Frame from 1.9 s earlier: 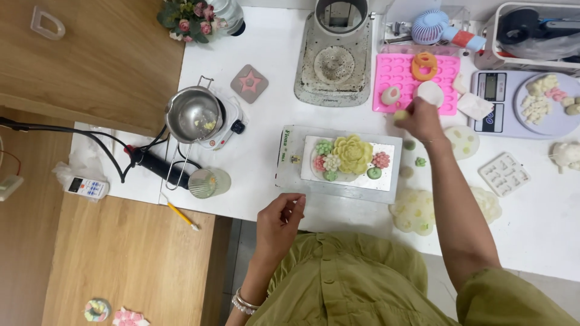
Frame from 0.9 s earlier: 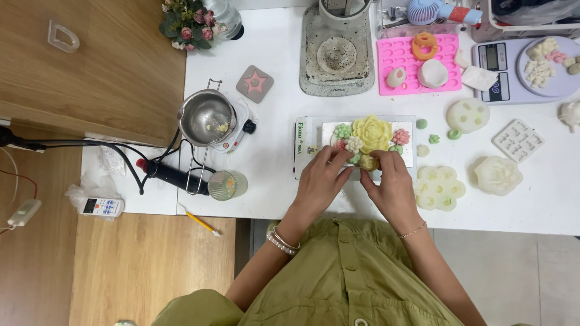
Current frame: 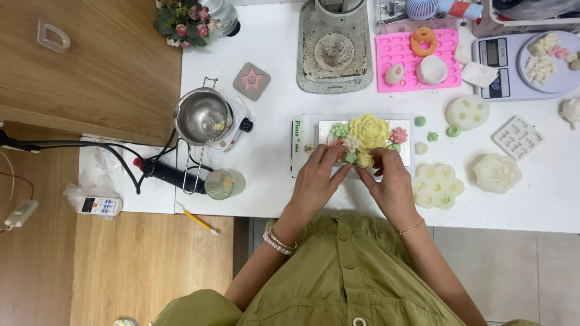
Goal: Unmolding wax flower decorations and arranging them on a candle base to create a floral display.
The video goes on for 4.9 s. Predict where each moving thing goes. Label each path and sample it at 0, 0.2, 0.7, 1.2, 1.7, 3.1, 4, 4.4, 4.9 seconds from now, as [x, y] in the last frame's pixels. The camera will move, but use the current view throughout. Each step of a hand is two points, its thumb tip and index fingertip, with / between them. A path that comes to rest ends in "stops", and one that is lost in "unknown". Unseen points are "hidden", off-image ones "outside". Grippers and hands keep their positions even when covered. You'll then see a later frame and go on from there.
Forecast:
small yellow wax bud: [364, 160] [364, 160] [362, 160] [364, 161] [442, 109] [412, 108] stops
pink wax succulent: [398, 135] [398, 135] [398, 135] [398, 135] [398, 135] [388, 146] [356, 160] stops
left hand: [348, 166]/[343, 152] [348, 166]/[345, 144] [347, 168]/[345, 144] [342, 168]/[341, 149] [331, 174]/[330, 162] [344, 167]/[346, 137] [337, 165]/[345, 153] [340, 167]/[345, 154] [345, 170]/[340, 130]
right hand: [359, 170]/[374, 152] [360, 170]/[374, 153] [360, 169]/[372, 152] [360, 171]/[372, 155] [435, 114]/[452, 105] [384, 150]/[390, 140] [354, 166]/[366, 163] stops

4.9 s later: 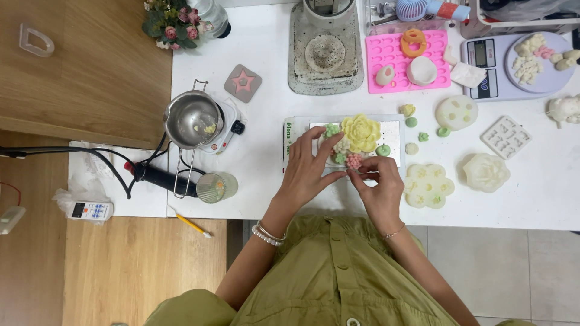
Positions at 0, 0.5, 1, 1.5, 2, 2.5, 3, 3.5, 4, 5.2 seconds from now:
white wax succulent: [343, 145] [343, 145] [343, 145] [343, 145] [361, 140] [380, 135] [397, 130] hidden hidden hidden
left hand: [343, 174]/[338, 133] [340, 175]/[330, 142] [342, 171]/[328, 159] [337, 173]/[324, 162] [337, 174]/[324, 159] [338, 176]/[326, 159] [356, 180]/[332, 125] [359, 175]/[331, 120] [358, 173]/[329, 119] [342, 180]/[316, 130]
right hand: [351, 170]/[364, 163] [367, 168]/[375, 168] [350, 176]/[363, 162] [366, 165]/[366, 145] [355, 164]/[337, 148] [354, 157]/[340, 146] [399, 139]/[399, 122] [383, 125]/[381, 103] [363, 151]/[356, 119] [357, 143]/[356, 99]

